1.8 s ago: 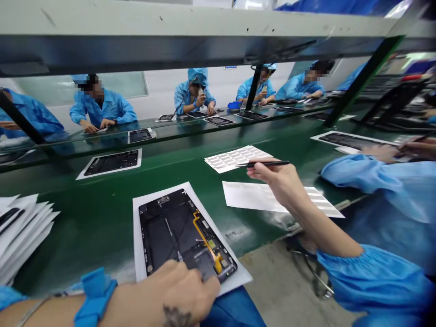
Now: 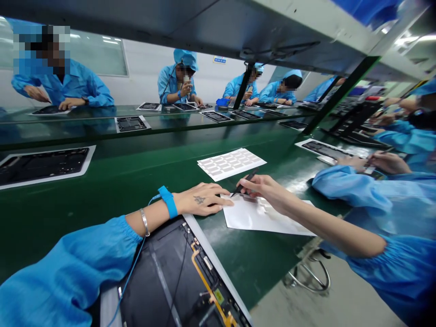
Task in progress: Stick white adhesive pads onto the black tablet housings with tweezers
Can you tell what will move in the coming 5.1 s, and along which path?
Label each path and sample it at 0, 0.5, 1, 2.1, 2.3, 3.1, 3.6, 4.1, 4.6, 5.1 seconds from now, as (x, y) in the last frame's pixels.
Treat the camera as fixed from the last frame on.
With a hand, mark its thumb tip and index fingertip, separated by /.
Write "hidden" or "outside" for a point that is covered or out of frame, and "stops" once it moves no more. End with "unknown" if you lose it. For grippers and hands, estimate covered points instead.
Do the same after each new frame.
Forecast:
black tweezers: (243, 184) (254, 171) (166, 196) (171, 194) (171, 195) (173, 193) (172, 208) (173, 213) (192, 195) (191, 196)
white adhesive pad: hidden (230, 187) (162, 222) (168, 220) (168, 220) (169, 220) (164, 222) (162, 223) (166, 222) (166, 222)
left hand: (221, 208)/(233, 207) (171, 193)/(176, 189) (143, 222)/(151, 225) (143, 224)/(158, 225) (142, 224)/(158, 225) (142, 225)/(160, 223) (143, 226)/(158, 224) (143, 225)/(158, 226) (148, 226)/(166, 222) (147, 226)/(168, 222)
right hand: (237, 180)/(241, 189) (250, 169)/(246, 174) (153, 198)/(167, 202) (161, 196)/(176, 205) (161, 197)/(177, 206) (162, 198)/(174, 205) (161, 213)/(165, 217) (161, 217)/(162, 219) (183, 197)/(187, 201) (181, 199)/(186, 202)

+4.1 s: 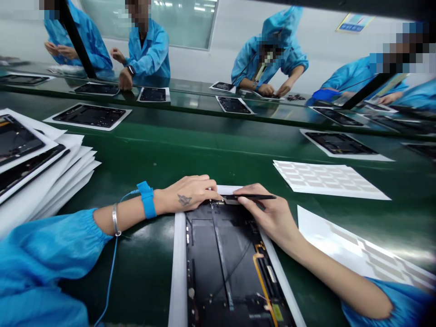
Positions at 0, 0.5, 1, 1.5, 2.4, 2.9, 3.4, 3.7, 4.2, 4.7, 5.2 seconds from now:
black tweezers: (251, 197) (274, 189) (273, 190) (276, 185) (254, 195) (273, 195) (298, 182) (294, 196) (277, 196) (308, 177) (293, 180)
black tablet housing on white liner: (230, 262) (230, 262) (230, 262) (230, 262) (230, 262) (230, 262) (230, 262) (230, 262) (231, 260) (212, 148) (189, 124)
left hand: (209, 195)/(219, 201) (212, 198)/(229, 202) (211, 197)/(229, 203) (217, 197)/(239, 201) (215, 203)/(223, 204) (215, 204)/(221, 204) (231, 199)/(231, 198) (245, 199)/(237, 196) (214, 193)/(218, 183) (176, 116)/(174, 117) (175, 119)/(172, 108)
right hand: (238, 196)/(232, 198) (263, 187)/(260, 192) (263, 188)/(259, 193) (268, 183)/(259, 184) (244, 194)/(240, 203) (260, 194)/(255, 200) (282, 178)/(271, 180) (274, 191)/(260, 182) (267, 192)/(257, 191) (295, 166)/(283, 169) (283, 171)/(273, 173)

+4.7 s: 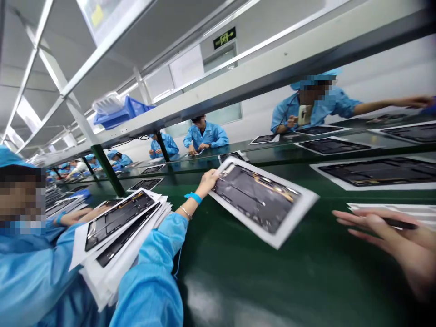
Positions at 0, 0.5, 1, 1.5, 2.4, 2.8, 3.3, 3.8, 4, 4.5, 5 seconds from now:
black tweezers: (395, 223) (374, 228) (318, 185) (324, 194) (347, 227) hidden outside outside outside outside hidden
black tablet housing on white liner: (255, 196) (233, 180) (212, 180) stops
black tablet housing on white liner: (381, 171) (381, 171) (381, 171) (350, 176) (275, 228) (292, 310) outside stops
left hand: (222, 176)/(221, 176) (223, 177)/(219, 170) (265, 215)/(270, 208) (267, 217)/(273, 210) (289, 260)/(297, 263) outside outside outside outside outside (352, 250)/(373, 246)
right hand: (358, 209)/(354, 214) (344, 215)/(342, 220) (318, 191)/(311, 189) (300, 180)/(305, 176) (331, 240)/(317, 226) unknown

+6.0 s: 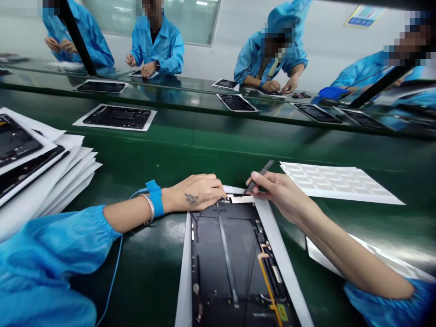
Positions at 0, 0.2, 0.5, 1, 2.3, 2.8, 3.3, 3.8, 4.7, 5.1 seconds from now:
black tweezers: (258, 177) (258, 177) (258, 178) (258, 177) (256, 187) (255, 191) (284, 188) (284, 185) (260, 195) (281, 194)
left hand: (221, 197)/(222, 198) (222, 198)/(223, 199) (222, 198)/(223, 198) (222, 197)/(223, 199) (218, 196)/(225, 198) (218, 196)/(225, 198) (217, 195)/(231, 200) (227, 197)/(249, 200) (217, 198)/(228, 201) (217, 198)/(226, 201)
right hand: (249, 172)/(254, 188) (249, 172)/(256, 190) (249, 173)/(256, 190) (249, 173)/(255, 190) (245, 186)/(241, 199) (244, 191)/(238, 194) (277, 183)/(268, 191) (276, 180)/(264, 186) (253, 194)/(243, 201) (270, 193)/(261, 202)

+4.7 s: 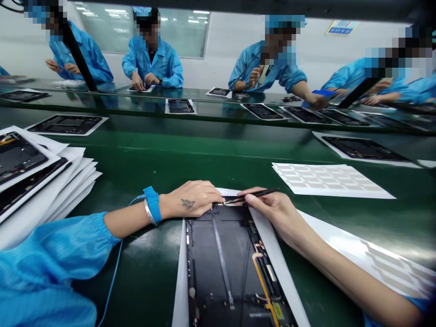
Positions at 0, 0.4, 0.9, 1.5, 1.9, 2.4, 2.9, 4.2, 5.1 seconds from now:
black tweezers: (251, 196) (270, 194) (292, 182) (300, 187) (295, 187) (252, 209) (264, 203) (277, 196) hidden
black tablet housing on white liner: (230, 263) (230, 263) (230, 263) (230, 263) (230, 263) (230, 263) (233, 269) (163, 130) (163, 130)
black tablet housing on white liner: (360, 148) (360, 148) (360, 148) (360, 148) (360, 148) (360, 148) (360, 148) (360, 148) (311, 141)
left hand: (212, 201)/(223, 203) (211, 201)/(221, 203) (228, 199)/(225, 198) (241, 201)/(235, 196) (242, 200)/(234, 195) (216, 194)/(228, 190) (220, 195)/(221, 192) (216, 187)/(221, 175) (218, 188)/(227, 179)
right hand: (243, 195)/(236, 203) (259, 193)/(253, 203) (279, 175)/(267, 180) (281, 183)/(273, 199) (279, 184)/(268, 189) (245, 209)/(232, 205) (251, 196)/(243, 192) (258, 194)/(257, 193) (271, 136)/(276, 131)

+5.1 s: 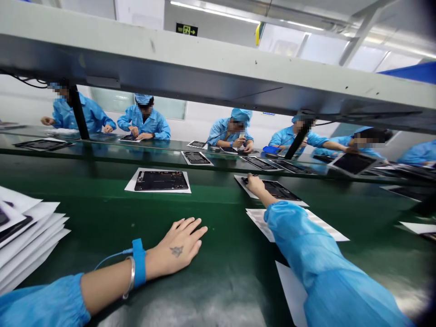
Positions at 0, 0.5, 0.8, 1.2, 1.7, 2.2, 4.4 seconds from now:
black tweezers: hidden hidden hidden (329, 237) outside outside hidden
black tablet housing on white liner: (272, 190) (266, 190) (227, 193) (224, 251) outside stops
white backing sheet of adhesive pads: (294, 292) (294, 292) (294, 292) (294, 292) (294, 292) (333, 302) (321, 314)
left hand: (200, 242)/(208, 230) (199, 242)/(206, 231) (190, 224)/(200, 205) (202, 288)/(211, 295) outside outside/(325, 323) (201, 250)/(201, 250)
right hand: (242, 185)/(246, 180) (229, 186)/(232, 181) (212, 201)/(208, 196) (309, 231)/(291, 228) outside outside unknown

